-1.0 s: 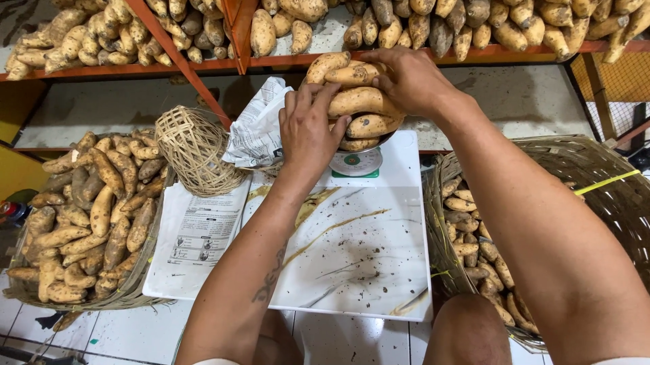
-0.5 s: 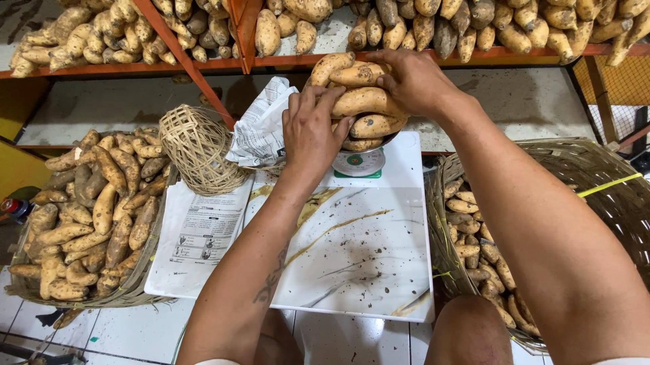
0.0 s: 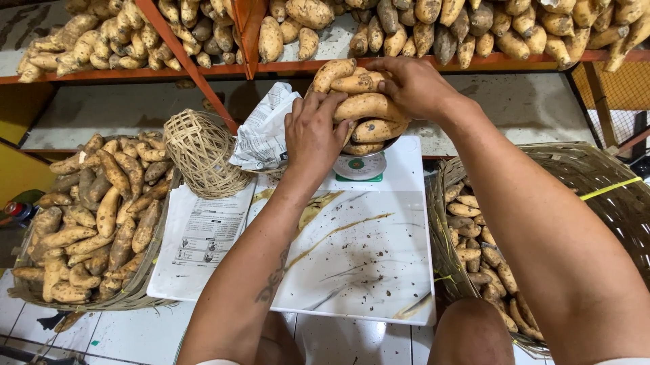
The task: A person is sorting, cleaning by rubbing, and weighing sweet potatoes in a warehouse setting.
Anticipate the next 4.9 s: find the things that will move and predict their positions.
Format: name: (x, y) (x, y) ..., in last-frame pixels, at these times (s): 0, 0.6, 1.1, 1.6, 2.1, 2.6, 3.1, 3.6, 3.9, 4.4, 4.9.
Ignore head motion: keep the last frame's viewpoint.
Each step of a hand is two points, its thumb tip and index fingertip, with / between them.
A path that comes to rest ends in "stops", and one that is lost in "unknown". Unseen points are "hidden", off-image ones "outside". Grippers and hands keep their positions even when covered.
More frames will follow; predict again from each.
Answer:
tan sweet potato with dark marks: (360, 82) (361, 82) (363, 82) (363, 82) (363, 82) (363, 82) (361, 83) (345, 67) (333, 76) (332, 81) (331, 82)
left hand: (348, 123)/(343, 95) (352, 126)/(340, 88) (374, 142)/(362, 83) (376, 136)/(369, 83) (377, 137)/(369, 83) (377, 138)/(363, 82) (366, 133)/(333, 88) (370, 136)/(325, 84) (368, 137)/(324, 85) (367, 137)/(326, 89) (365, 138)/(328, 89)
right hand: (377, 85)/(366, 66) (379, 77)/(387, 48) (378, 116)/(386, 60) (383, 128)/(383, 61) (379, 130)/(382, 60) (385, 84)/(386, 60) (383, 89)/(375, 63) (371, 81)/(355, 47) (352, 69)/(336, 57) (338, 70)/(330, 68) (335, 77)/(329, 68)

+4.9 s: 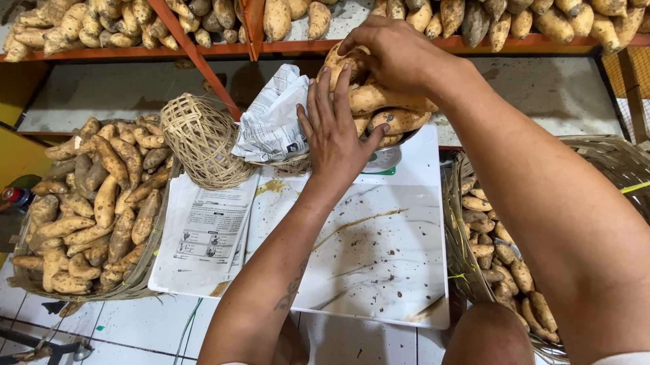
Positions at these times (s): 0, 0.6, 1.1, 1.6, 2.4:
left hand: (383, 127)/(345, 71) (382, 126)/(343, 71) (345, 131)/(307, 95) (424, 217)/(411, 182) (491, 238)/(505, 232)
right hand: (353, 57)/(345, 47) (364, 57)/(359, 36) (398, 77)/(394, 50) (440, 197)/(435, 178) (521, 245)/(520, 235)

